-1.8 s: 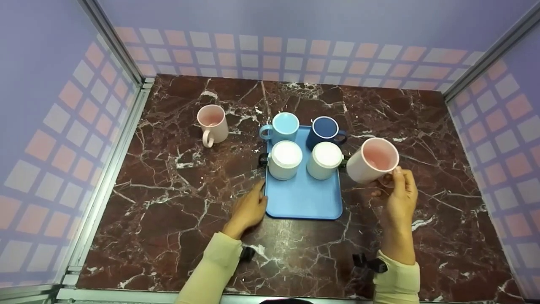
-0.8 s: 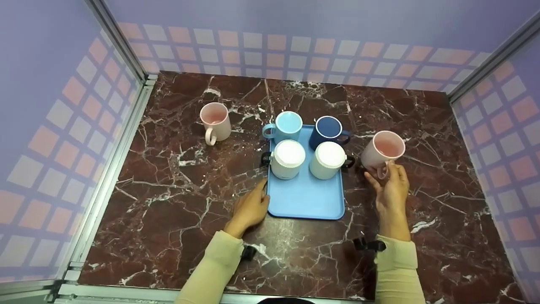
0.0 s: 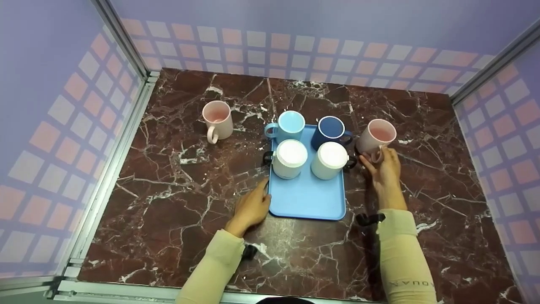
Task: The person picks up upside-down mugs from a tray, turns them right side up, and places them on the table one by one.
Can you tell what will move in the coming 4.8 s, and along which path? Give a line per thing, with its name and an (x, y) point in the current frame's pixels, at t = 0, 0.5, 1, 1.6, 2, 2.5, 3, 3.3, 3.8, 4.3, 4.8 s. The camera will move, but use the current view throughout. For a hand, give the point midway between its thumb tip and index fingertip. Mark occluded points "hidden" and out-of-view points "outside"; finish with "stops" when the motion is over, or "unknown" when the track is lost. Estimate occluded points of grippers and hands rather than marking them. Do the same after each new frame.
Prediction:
pink mug: (376, 138) (376, 134) (373, 127) stops
left hand: (267, 181) (267, 181) (267, 181) (267, 181) (267, 181) (267, 182) (266, 183) (265, 181) (263, 169) (264, 154) (268, 148)
right hand: (378, 146) (374, 142) (371, 137) (371, 133) (372, 138) (375, 151) (369, 168) (360, 174) (334, 181) (313, 176) (300, 173)

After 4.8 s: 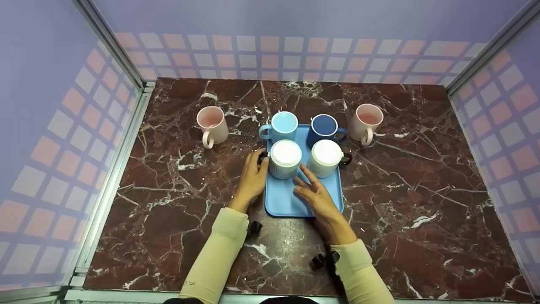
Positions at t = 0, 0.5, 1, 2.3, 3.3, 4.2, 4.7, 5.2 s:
white ribbed mug with black handle: (284, 159) (284, 159) (284, 159) (298, 174) (308, 181) (308, 182) stops
left hand: (263, 150) (264, 151) (263, 153) (272, 166) (287, 175) stops
right hand: (296, 173) (294, 173) (294, 174) (302, 177) (304, 181) stops

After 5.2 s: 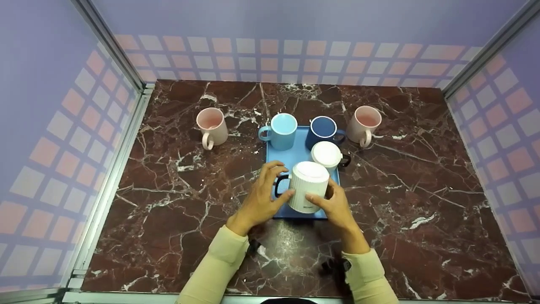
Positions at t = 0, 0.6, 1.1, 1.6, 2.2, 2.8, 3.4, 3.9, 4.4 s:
left hand: (288, 178) (283, 193) (283, 190) (282, 187) (283, 187) (283, 185) stops
right hand: (305, 182) (310, 181) (308, 181) (315, 173) (320, 171) (311, 181) (308, 186) stops

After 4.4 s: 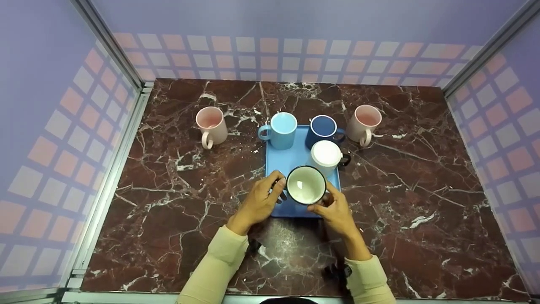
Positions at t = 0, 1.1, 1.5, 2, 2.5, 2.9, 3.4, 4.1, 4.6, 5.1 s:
white ribbed mug with black handle: (305, 186) (303, 187) (303, 186) (302, 186) (301, 185) (301, 186) (300, 185) (299, 182) (287, 173) (272, 163)
left hand: (283, 181) (280, 180) (280, 180) (279, 180) (278, 180) (278, 180) (278, 180) (276, 178) (264, 171) (250, 169)
right hand: (307, 188) (304, 188) (305, 189) (314, 194) (332, 191) (339, 193) stops

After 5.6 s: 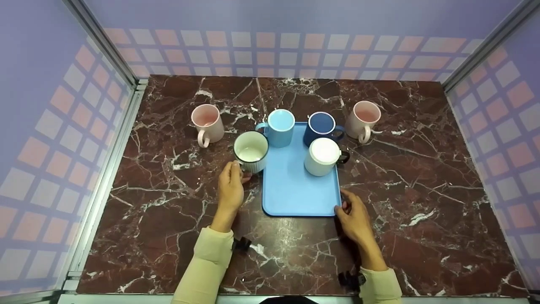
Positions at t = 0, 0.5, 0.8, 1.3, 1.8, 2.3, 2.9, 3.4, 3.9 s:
white ribbed mug with black handle: (251, 152) (240, 145) (236, 141) (236, 133) (236, 129) stops
left hand: (235, 165) (232, 158) (230, 153) (231, 144) (231, 139) (231, 136) (232, 134) (224, 138) (226, 149)

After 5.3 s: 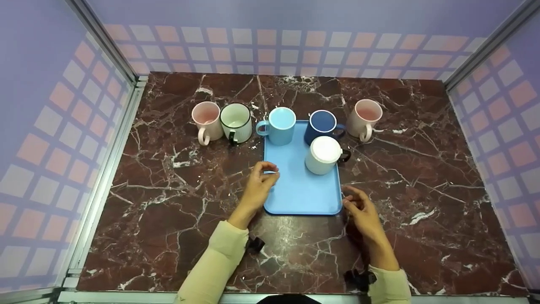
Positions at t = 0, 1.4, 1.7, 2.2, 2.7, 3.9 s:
white mug with black handle: (323, 155) (323, 154) (324, 154) (323, 158) (314, 164) (299, 179)
left hand: (275, 167) (316, 151) (318, 152) (318, 154) (310, 162) (297, 175)
right hand: (341, 190) (342, 158) (341, 159) (342, 161) (335, 169) (324, 178)

